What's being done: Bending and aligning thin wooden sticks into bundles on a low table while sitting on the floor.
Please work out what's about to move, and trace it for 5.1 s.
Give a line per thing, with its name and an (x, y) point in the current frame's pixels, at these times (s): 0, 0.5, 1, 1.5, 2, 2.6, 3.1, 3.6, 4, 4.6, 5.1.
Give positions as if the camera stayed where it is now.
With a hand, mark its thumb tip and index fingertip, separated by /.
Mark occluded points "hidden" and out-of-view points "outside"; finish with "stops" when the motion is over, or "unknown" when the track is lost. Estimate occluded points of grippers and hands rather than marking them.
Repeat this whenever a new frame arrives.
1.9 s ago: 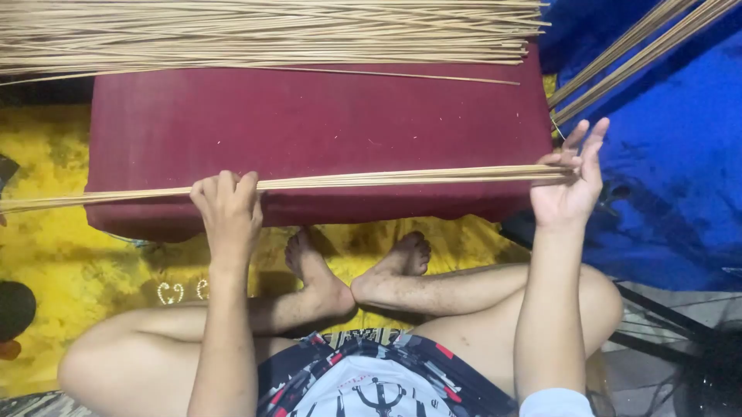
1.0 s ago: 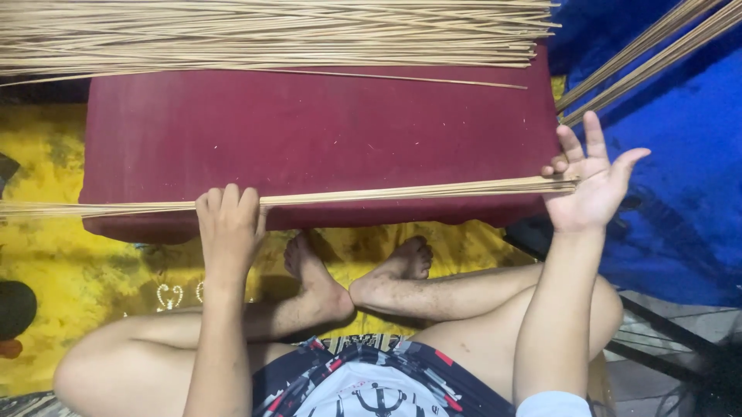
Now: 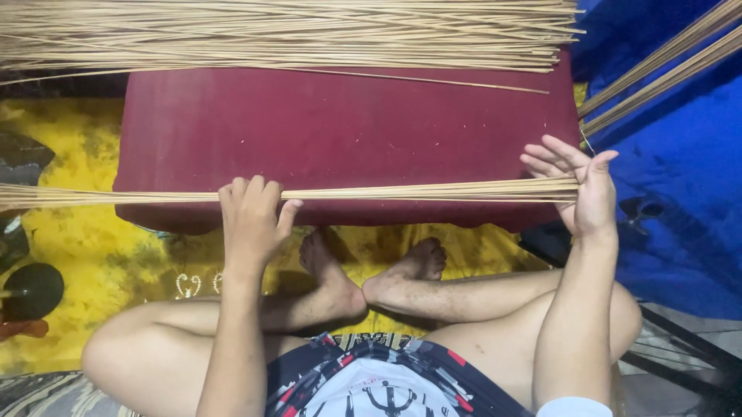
small bundle of thin wooden sticks: (299, 195) (294, 193) (285, 196) (288, 187) (290, 193) (296, 192) (286, 182) (283, 185) (272, 196) stops
single thin wooden stick: (297, 71) (297, 71) (297, 71) (297, 71) (297, 71) (297, 71) (297, 71) (297, 71) (297, 71) (296, 99) (337, 184)
left hand: (297, 201)/(279, 199) (292, 201)/(270, 195) (304, 205)/(279, 191) (429, 181)/(417, 181) (392, 170)/(396, 181) (308, 199)/(295, 195) (325, 189)/(304, 179) (321, 192)/(304, 169) (334, 174)/(322, 149) (324, 120)/(308, 96) (318, 191)/(293, 197)
right hand: (619, 152)/(548, 139) (517, 167)/(524, 189) (461, 196)/(479, 184) (464, 197)/(480, 181) (463, 197)/(480, 182) (478, 199)/(500, 185) (477, 185)/(496, 174) (481, 181)/(490, 166) (474, 169)/(479, 154) (480, 120)/(476, 114) (496, 181)/(491, 175)

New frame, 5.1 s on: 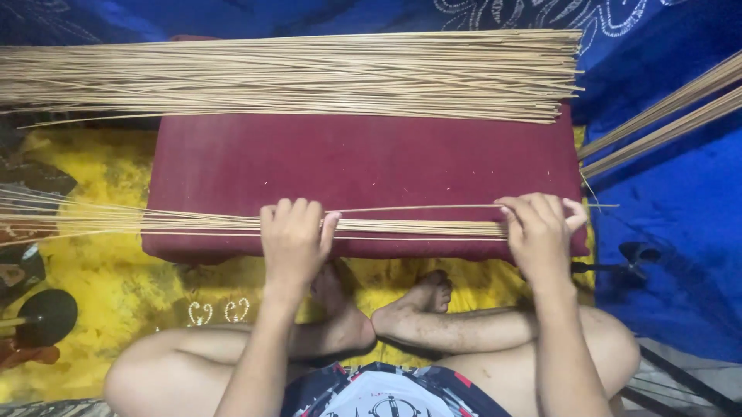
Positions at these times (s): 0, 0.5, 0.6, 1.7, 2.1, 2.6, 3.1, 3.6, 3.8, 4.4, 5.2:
single thin wooden stick: (359, 210) (386, 237) (383, 251) (443, 269) (451, 281) (507, 291) (507, 293) (464, 273) (436, 254) (333, 245) (315, 274)
left hand: (341, 216)/(318, 221) (330, 243)/(316, 249) (346, 250)/(333, 257) (317, 261)/(306, 259) (370, 273)/(360, 272) (353, 274)/(345, 272) (319, 269)/(307, 250) (351, 271)/(345, 264) (325, 252)/(318, 255) (289, 254)/(285, 253) (335, 273)/(330, 273)
right hand: (504, 209)/(499, 203) (473, 240)/(468, 236) (463, 251)/(460, 250) (449, 272)/(447, 269) (421, 280)/(417, 276) (402, 276)/(401, 276) (420, 281)/(421, 278) (408, 268)/(408, 267) (420, 255)/(417, 252) (461, 255)/(460, 251) (424, 272)/(422, 269)

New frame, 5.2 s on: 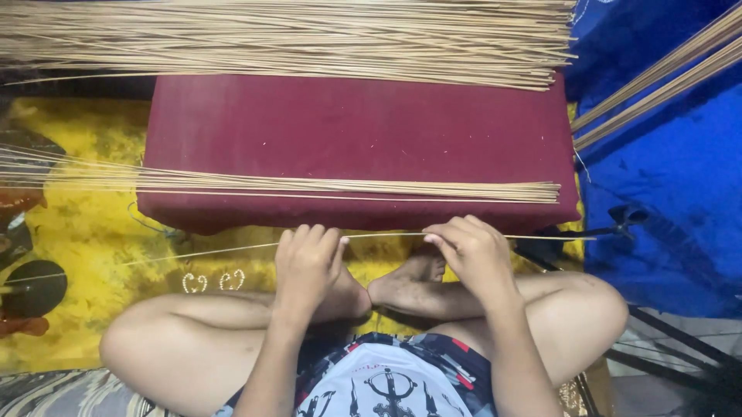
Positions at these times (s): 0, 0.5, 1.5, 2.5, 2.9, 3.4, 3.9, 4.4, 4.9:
single thin wooden stick: (325, 239) (371, 235) (425, 231) (440, 234) (362, 245) (407, 253) (417, 249) (434, 239) (447, 228)
left hand: (343, 240)/(337, 241) (334, 238)/(325, 245) (282, 227)/(273, 232) (347, 238)/(344, 234) (347, 252)/(338, 254) (353, 255)/(345, 258) (336, 240)/(328, 243) (300, 232)/(292, 234) (312, 228)/(302, 238)
right hand: (431, 238)/(429, 235) (444, 243)/(443, 242) (456, 242)/(454, 240) (417, 238)/(414, 237) (410, 241)/(411, 239) (410, 255)/(411, 254) (436, 255)/(435, 256) (446, 248)/(444, 247) (460, 237)/(455, 235)

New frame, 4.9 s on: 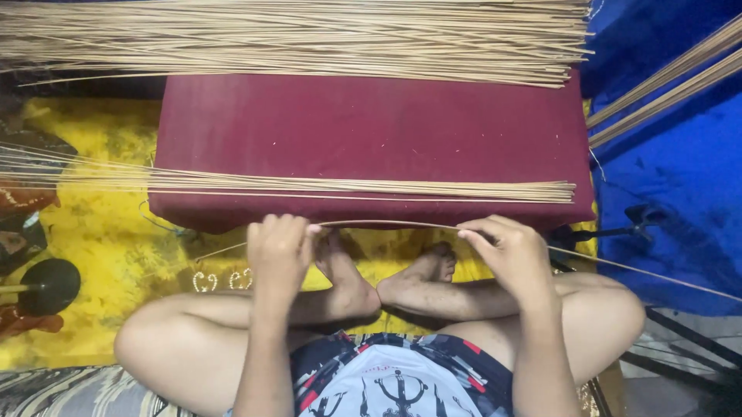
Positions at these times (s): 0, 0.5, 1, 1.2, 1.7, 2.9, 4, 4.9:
small bundle of thin wooden sticks: (305, 185) (305, 185) (305, 185) (305, 185) (305, 185) (313, 186) (329, 178) (326, 176)
single thin wooden stick: (452, 227) (406, 216) (400, 231) (373, 215) (343, 195) hidden hidden hidden
left hand: (316, 226)/(306, 236) (299, 225)/(293, 225) (345, 232)/(338, 232) (329, 221)/(322, 223) (313, 189)/(304, 194) (315, 181)/(309, 172) (357, 198)/(331, 191) (349, 182)/(329, 187)
right hand: (465, 236)/(461, 234) (493, 218)/(491, 232) (435, 229)/(443, 241) (439, 216)/(437, 221) (487, 187)/(484, 188) (489, 209)/(493, 193) (587, 163)/(572, 148) (558, 165)/(558, 143)

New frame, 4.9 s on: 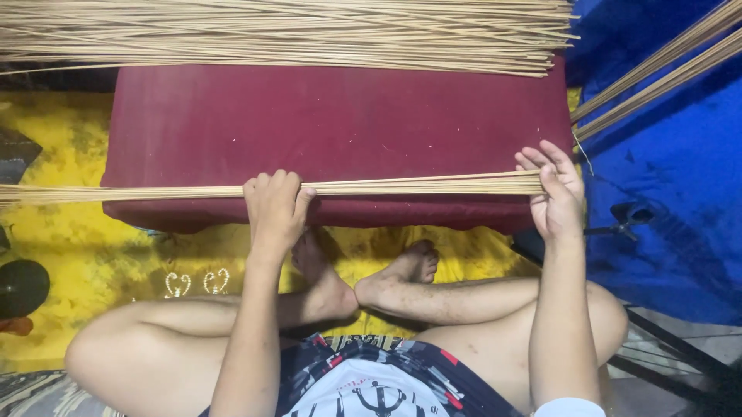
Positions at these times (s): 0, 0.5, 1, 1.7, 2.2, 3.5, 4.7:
small bundle of thin wooden sticks: (284, 189) (289, 182) (311, 183) (310, 181) (290, 200) (286, 185) (263, 184)
left hand: (317, 189)/(297, 194) (334, 188)/(311, 184) (333, 182)/(317, 184) (340, 187)/(332, 180) (345, 199)/(333, 199) (310, 188)/(297, 179) (339, 109)/(332, 79)
right hand: (547, 168)/(547, 143) (601, 164)/(564, 142) (635, 156)/(605, 139) (623, 154)/(611, 143) (568, 154)/(538, 148) (473, 185)/(487, 174) (438, 115)/(444, 86)

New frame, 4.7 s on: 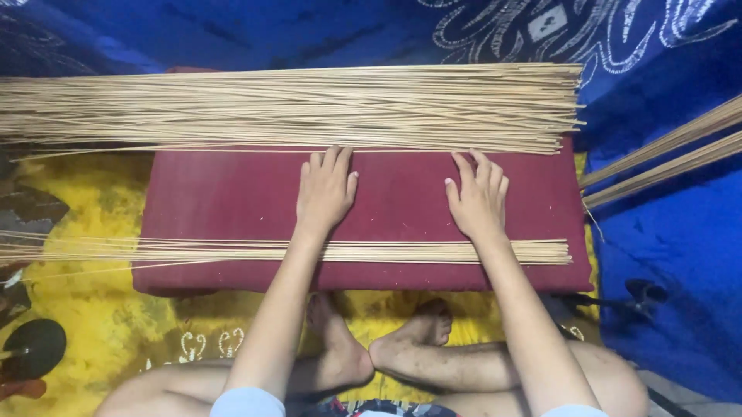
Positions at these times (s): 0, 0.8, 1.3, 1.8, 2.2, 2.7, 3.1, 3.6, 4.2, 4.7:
single thin wooden stick: (290, 151) (264, 195) (279, 323) (276, 313) (328, 299) (249, 314) (243, 318) (238, 323) (257, 322) (382, 295)
left hand: (354, 176)/(348, 149) (307, 194)/(292, 202) (339, 303)/(331, 302) (315, 300)/(297, 308) (275, 301)/(265, 310) (261, 308)/(243, 314) (244, 311)/(232, 323) (264, 317)/(252, 319) (329, 314)/(312, 317) (295, 310)/(287, 317)
right hand: (448, 182)/(455, 155) (502, 203)/(506, 204) (498, 285)/(497, 286) (512, 299)/(509, 302) (530, 306)/(529, 305) (511, 319)/(508, 316) (512, 330)/(510, 313) (513, 323)/(518, 291) (470, 320)/(466, 317) (496, 314)/(488, 312)

